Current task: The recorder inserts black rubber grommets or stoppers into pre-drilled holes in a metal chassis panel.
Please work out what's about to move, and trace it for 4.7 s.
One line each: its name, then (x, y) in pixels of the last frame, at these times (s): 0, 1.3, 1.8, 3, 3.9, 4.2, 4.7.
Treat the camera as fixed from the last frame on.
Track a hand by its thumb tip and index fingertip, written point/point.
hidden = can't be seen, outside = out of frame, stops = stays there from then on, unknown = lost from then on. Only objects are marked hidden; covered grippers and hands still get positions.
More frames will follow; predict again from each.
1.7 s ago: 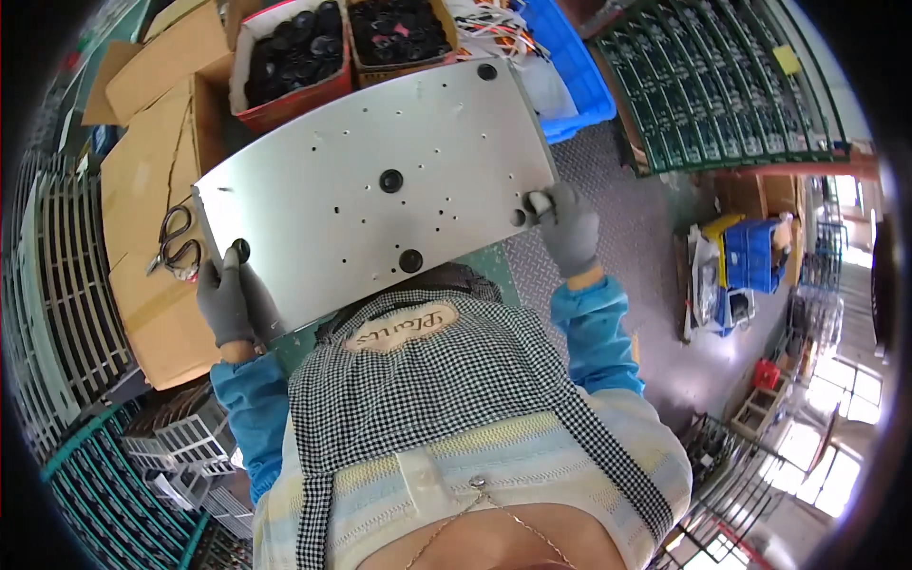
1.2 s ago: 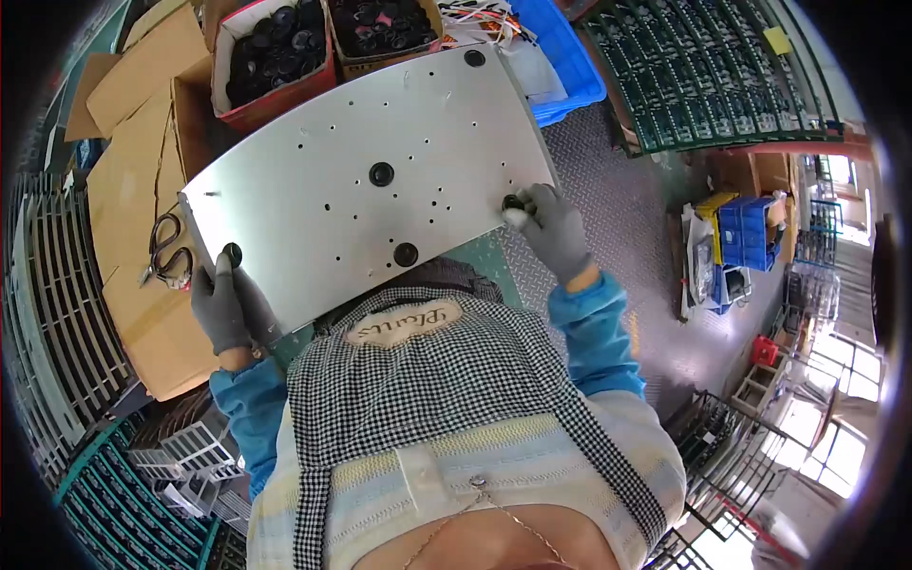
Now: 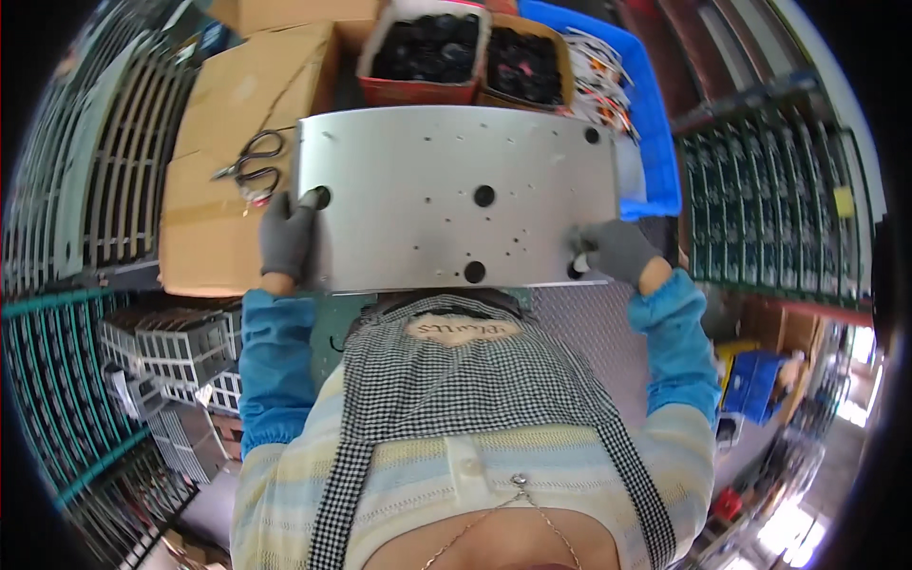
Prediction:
silver metal chassis panel: (456, 197) (415, 194) (434, 186) (427, 208) (437, 181) (370, 156) (70, 142)
small black rubber grommet: (576, 269) (568, 268) hidden hidden (582, 283) (616, 201) (115, 36)
large black rubber grommet: hidden (358, 79) (322, 193) (327, 195) (305, 183) (209, 227) (50, 246)
left hand: (312, 194)/(299, 207) (309, 191)/(304, 199) (311, 199)/(304, 192) (303, 192)/(302, 194) (290, 213)/(326, 173) (193, 267)/(224, 202) (55, 246)/(57, 234)
right hand: (582, 263)/(579, 247) (356, 76)/(359, 70) (320, 187)/(329, 178) (321, 173)/(319, 168) (537, 307)/(498, 295) (565, 301)/(514, 225) (416, 254)/(418, 221)

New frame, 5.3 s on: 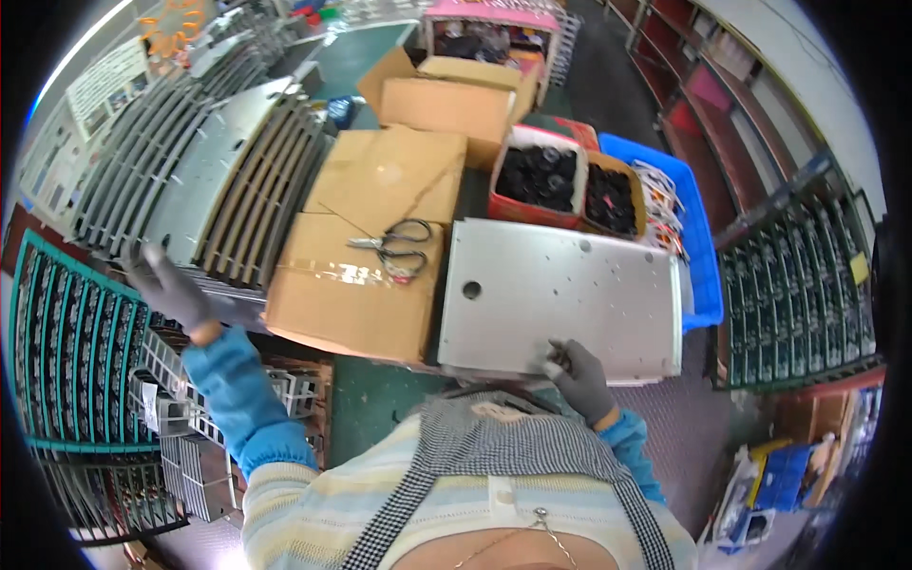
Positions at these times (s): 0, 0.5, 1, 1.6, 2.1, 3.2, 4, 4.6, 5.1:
silver metal chassis panel: (563, 302) (576, 293) (595, 283) (576, 297) (584, 288) (587, 288) (581, 291) (578, 291) (565, 291)
large black rubber grommet: hidden hidden hidden hidden (495, 260) (488, 281) (492, 291) (485, 288) (484, 291)
left hand: (159, 242)/(145, 237) (437, 282)/(436, 255) (494, 270)/(488, 275) (493, 290)/(477, 293) (480, 279)/(474, 289) (488, 285)/(480, 293) (481, 289)/(476, 292) (479, 276)/(471, 273) (487, 284)/(471, 281)
right hand: (550, 364)/(552, 342) (605, 352)/(595, 335) (634, 215)/(622, 192) (556, 186)/(554, 186) (500, 251)/(500, 247) (492, 281)/(493, 274) (500, 300)/(497, 281) (489, 270)/(483, 266) (585, 214)/(596, 196)

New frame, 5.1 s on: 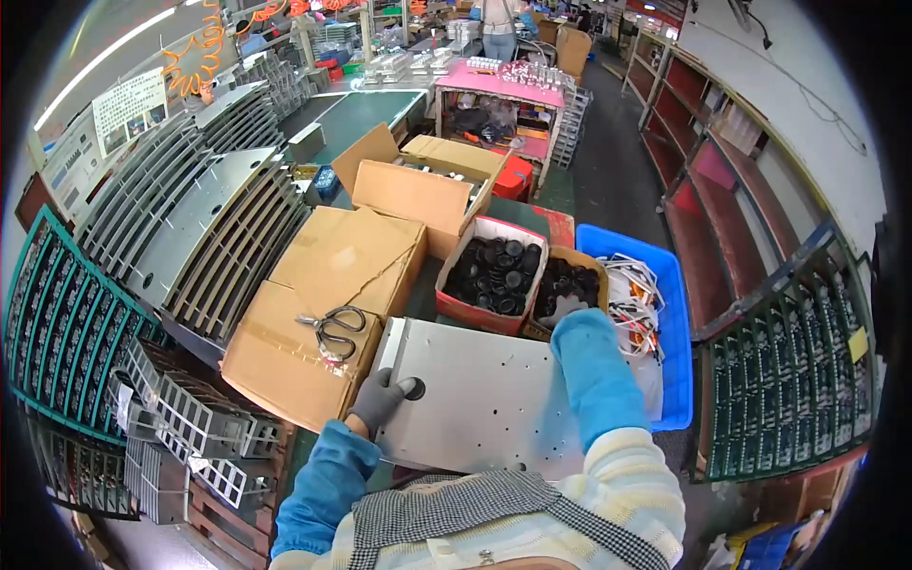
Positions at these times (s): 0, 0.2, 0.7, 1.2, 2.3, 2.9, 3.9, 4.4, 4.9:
silver metal chassis panel: (499, 399) (500, 401) (500, 401) (508, 409) (518, 407) (519, 402) (509, 407) stops
small black rubber grommet: hidden hidden hidden (503, 384) (503, 384) (503, 384) (503, 384) (533, 439) (520, 461)
right hand: (549, 318)/(566, 300) (551, 320)/(560, 306) (528, 350)/(519, 339) (620, 367)/(618, 356) (627, 365)/(632, 354) (628, 355)/(630, 345) (502, 388)/(510, 375) (529, 440)/(534, 438) (525, 463)/(534, 459)

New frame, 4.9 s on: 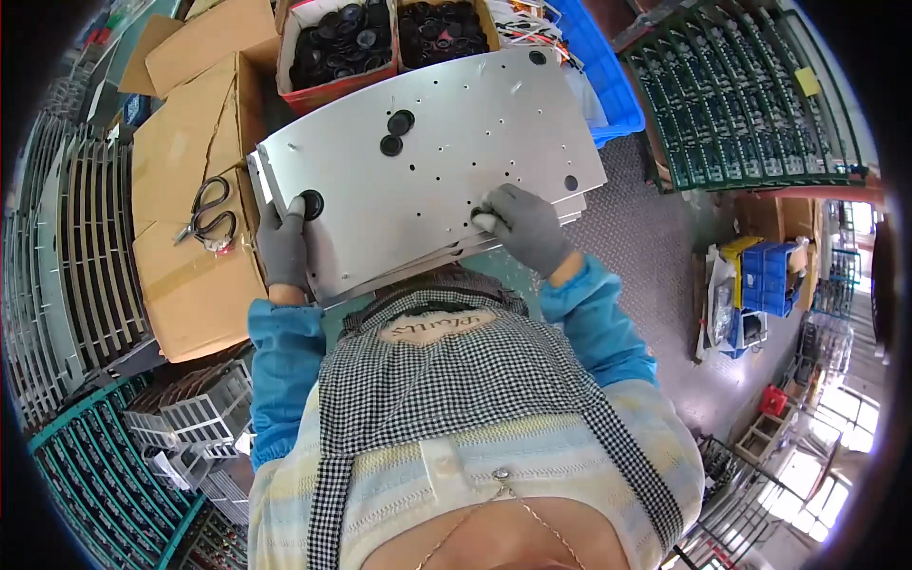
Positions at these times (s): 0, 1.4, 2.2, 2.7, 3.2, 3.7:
silver metal chassis panel: (435, 168) (431, 164) (434, 162) (431, 163) (423, 161) (406, 159)
small black rubber grommet: (537, 58) (537, 57) (543, 56) (542, 56) (528, 52) (509, 65)
small black rubber grommet: (390, 145) (535, 150) (567, 182) (565, 183) (563, 177) hidden
left hand: (298, 200)/(292, 195) (290, 204)/(285, 202) (291, 200)/(287, 201) (290, 202)/(286, 200) (291, 207)/(283, 204) (305, 222)/(312, 195)
right hand: (487, 216)/(495, 206) (527, 156)/(532, 150) (563, 183)/(577, 179) (580, 178)/(578, 166) (563, 170)/(555, 159) (413, 169)/(413, 164)

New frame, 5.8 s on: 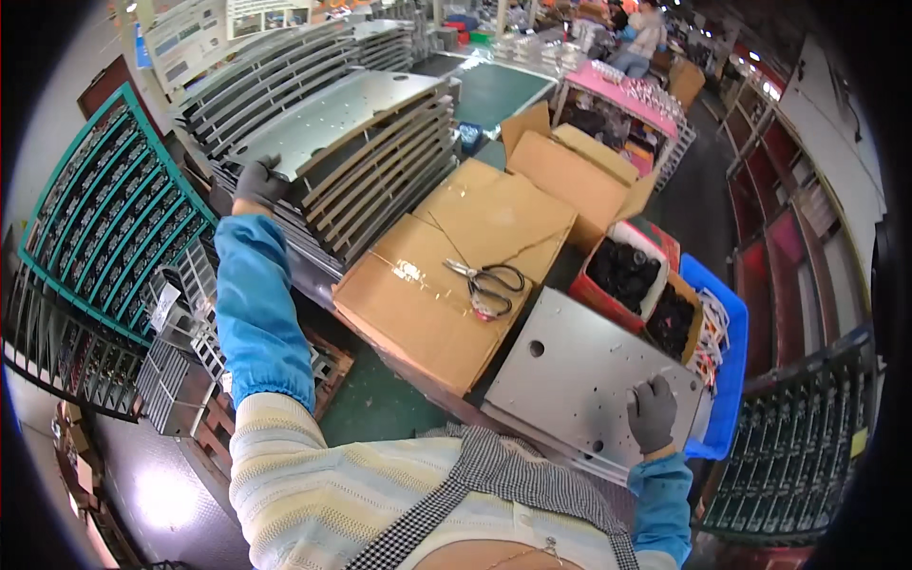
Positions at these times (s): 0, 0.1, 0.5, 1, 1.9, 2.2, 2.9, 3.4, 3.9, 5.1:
small black rubber grommet: hidden hidden hidden (625, 390) (584, 443) (588, 445) (582, 436) (580, 443) (585, 441) (587, 434)
large black rubber grommet: hidden hidden hidden hidden hidden hidden hidden hidden (616, 268) (530, 325)
left hand: (240, 171)/(241, 162) (230, 174)/(218, 160) (440, 271)/(441, 250) (521, 349)/(516, 324) (523, 351)/(521, 332) (518, 358)/(522, 338) (519, 349)/(514, 328) (521, 346)/(508, 323) (518, 344)/(505, 323) (510, 343)/(499, 324)
right hand: (628, 385)/(632, 375) (622, 390)/(625, 379) (599, 405)/(600, 388) (636, 396)/(642, 383) (596, 441)/(603, 441) (594, 445)/(601, 438) (602, 425)/(597, 418) (623, 293)/(623, 288) (615, 270)/(613, 263) (534, 325)/(536, 315)

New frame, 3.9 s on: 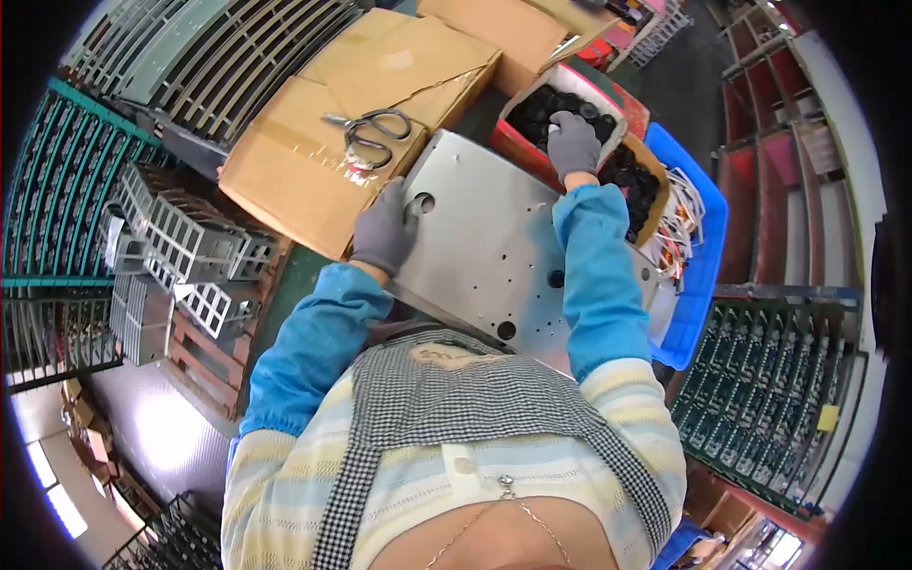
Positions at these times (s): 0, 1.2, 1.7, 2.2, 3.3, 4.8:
silver metal chassis panel: (524, 256) (518, 238) (520, 250) (506, 259) (521, 261) (520, 270)
large black rubber grommet: (556, 125) (427, 184) (428, 198) (433, 194) (421, 202) (423, 201)
right hand: (553, 128)/(553, 120) (431, 184)/(434, 172) (437, 190)/(448, 182) (438, 199)/(434, 185) (512, 167)/(510, 155) (646, 277)/(650, 268)

